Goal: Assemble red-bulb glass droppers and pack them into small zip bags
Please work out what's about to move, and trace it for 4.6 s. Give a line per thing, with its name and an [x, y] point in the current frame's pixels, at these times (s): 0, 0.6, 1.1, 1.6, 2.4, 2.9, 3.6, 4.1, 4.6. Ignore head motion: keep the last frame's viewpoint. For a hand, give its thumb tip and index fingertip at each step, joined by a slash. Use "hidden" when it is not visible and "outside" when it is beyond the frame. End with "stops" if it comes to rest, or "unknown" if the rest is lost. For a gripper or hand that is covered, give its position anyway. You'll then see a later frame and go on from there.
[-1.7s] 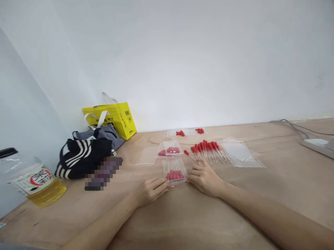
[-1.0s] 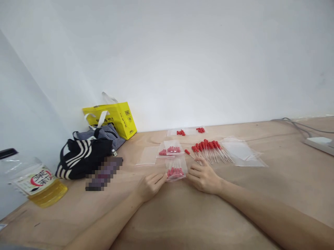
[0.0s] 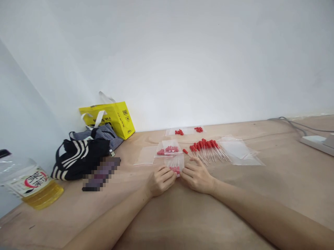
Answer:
zip bag filled with droppers: [175, 165] [174, 165] [174, 166] [175, 165] [166, 178] [154, 149] [150, 150] stops
clear zip bag: [147, 156] [147, 156] [147, 156] [147, 156] [147, 156] [147, 156] [134, 145] [179, 178] [182, 177]
left hand: [176, 177]/[177, 178] [172, 176]/[174, 177] [167, 177]/[171, 177] [172, 177]/[175, 177] [162, 179]/[159, 170] [148, 149]/[147, 147] [128, 148]/[129, 143] [176, 170]/[175, 163] [168, 181]/[171, 181]
right hand: [183, 173]/[185, 178] [183, 171]/[183, 175] [183, 171]/[181, 174] [181, 174]/[181, 178] [180, 188]/[171, 190] [191, 180]/[180, 176] [190, 180]/[182, 179] [188, 180]/[183, 181] [190, 180]/[190, 184]

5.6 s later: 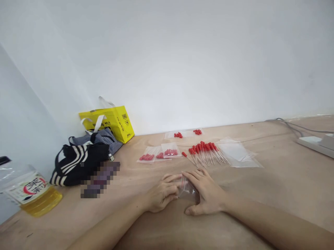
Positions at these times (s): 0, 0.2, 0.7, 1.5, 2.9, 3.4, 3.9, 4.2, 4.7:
red-bulb glass dropper: [189, 160] [189, 160] [189, 159] [169, 179] hidden hidden hidden hidden hidden
red-bulb glass dropper: hidden hidden hidden [197, 163] [187, 159] [165, 180] [187, 182] hidden hidden
left hand: [177, 196]/[178, 202] [182, 198]/[182, 206] [185, 157]/[187, 155] [159, 178]/[162, 178] [181, 159]/[183, 159] [154, 181]/[157, 181] [178, 183]/[181, 180] [185, 185]/[184, 181] [183, 155]/[188, 153]
right hand: [190, 216]/[181, 175] [195, 214]/[187, 172] [197, 212]/[189, 171] [189, 201]/[188, 171] [194, 196]/[188, 177] stops

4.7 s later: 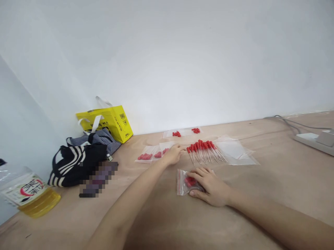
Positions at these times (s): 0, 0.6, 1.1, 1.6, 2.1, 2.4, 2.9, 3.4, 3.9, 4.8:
red-bulb glass dropper: [190, 154] [179, 156] [160, 179] [179, 180] hidden hidden hidden hidden hidden hidden
left hand: [181, 154]/[186, 152] [170, 152]/[174, 153] [151, 177]/[154, 179] [175, 186]/[176, 180] [181, 197]/[175, 181] [181, 190]/[174, 176] [179, 188]/[184, 176] [176, 190]/[182, 173] [178, 161]/[179, 161] [190, 147]/[187, 141]
right hand: [192, 195]/[186, 177] [191, 194]/[186, 175] [186, 191]/[183, 172] [182, 191]/[179, 170] [196, 198]/[191, 168] [195, 194]/[190, 168] [196, 192]/[194, 165] [201, 173]/[201, 178] [194, 199]/[186, 182] [195, 193]/[187, 180]

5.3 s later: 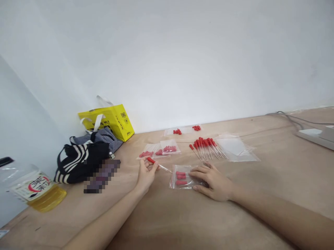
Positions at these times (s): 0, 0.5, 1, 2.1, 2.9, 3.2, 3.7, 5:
red-bulb glass dropper: [159, 165] [173, 168] [186, 172] hidden hidden hidden hidden hidden
red-bulb glass dropper: [195, 152] [195, 152] [195, 152] [195, 152] [195, 152] [194, 152] [174, 151] [176, 169]
left hand: [159, 162]/[150, 158] [165, 163]/[165, 164] [179, 172]/[182, 172] [174, 174]/[176, 179] [186, 150]/[192, 147] [189, 148]/[191, 147] [165, 150]/[168, 151] [167, 168]/[169, 167]
right hand: [195, 189]/[187, 176] [195, 189]/[188, 174] [195, 191]/[190, 167] [194, 189]/[190, 168] [194, 190]/[191, 172] stops

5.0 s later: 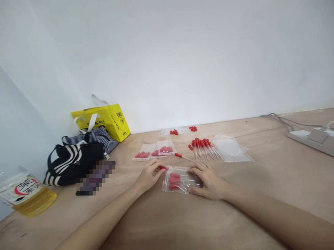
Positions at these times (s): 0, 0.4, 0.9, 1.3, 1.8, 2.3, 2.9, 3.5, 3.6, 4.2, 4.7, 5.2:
clear zip bag: [181, 181] [182, 178] [181, 181] [148, 191] [165, 177] [164, 169] [164, 171] [163, 170] [163, 168] [162, 166] stops
red-bulb glass dropper: [172, 170] [181, 172] hidden hidden hidden hidden hidden hidden hidden hidden hidden hidden
left hand: [163, 169]/[166, 168] [171, 168]/[175, 163] [171, 170]/[168, 172] [135, 195]/[125, 205] [161, 192]/[166, 187] [152, 179]/[160, 177] [155, 184]/[159, 183] [161, 182]/[164, 179] [165, 180]/[168, 178] [169, 176]/[170, 179] [165, 175]/[168, 174] [168, 175]/[170, 175]
right hand: [191, 192]/[187, 174] [191, 193]/[185, 170] [191, 196]/[185, 170] [190, 196]/[184, 171] [184, 187]/[179, 176] [176, 182]/[170, 173] [179, 184]/[174, 176] [176, 174]/[179, 178] [175, 175]/[179, 179] [174, 172]/[175, 176] [174, 171]/[173, 174] [173, 171]/[174, 173]

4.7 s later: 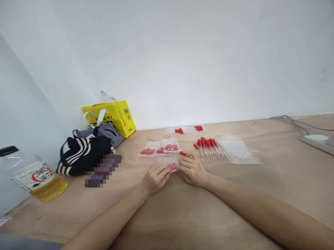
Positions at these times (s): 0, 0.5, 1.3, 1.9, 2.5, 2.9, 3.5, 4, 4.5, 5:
clear zip bag: [169, 163] [169, 162] [170, 164] [172, 169] [146, 149] [155, 147] stops
empty clear zip bag: hidden hidden [237, 148] [237, 148] [233, 140] [230, 135] [191, 179] [180, 173] stops
left hand: [170, 172]/[173, 171] [173, 171]/[175, 171] [155, 172]/[156, 173] [173, 168]/[166, 163] [145, 148]/[139, 146] [148, 143]/[146, 141] [179, 176]/[182, 163] [183, 186]/[184, 168] [183, 187]/[181, 166] [182, 183]/[181, 163]
right hand: [179, 168]/[178, 171] [178, 168]/[179, 170] [180, 169]/[182, 172] [204, 146]/[203, 148] unknown

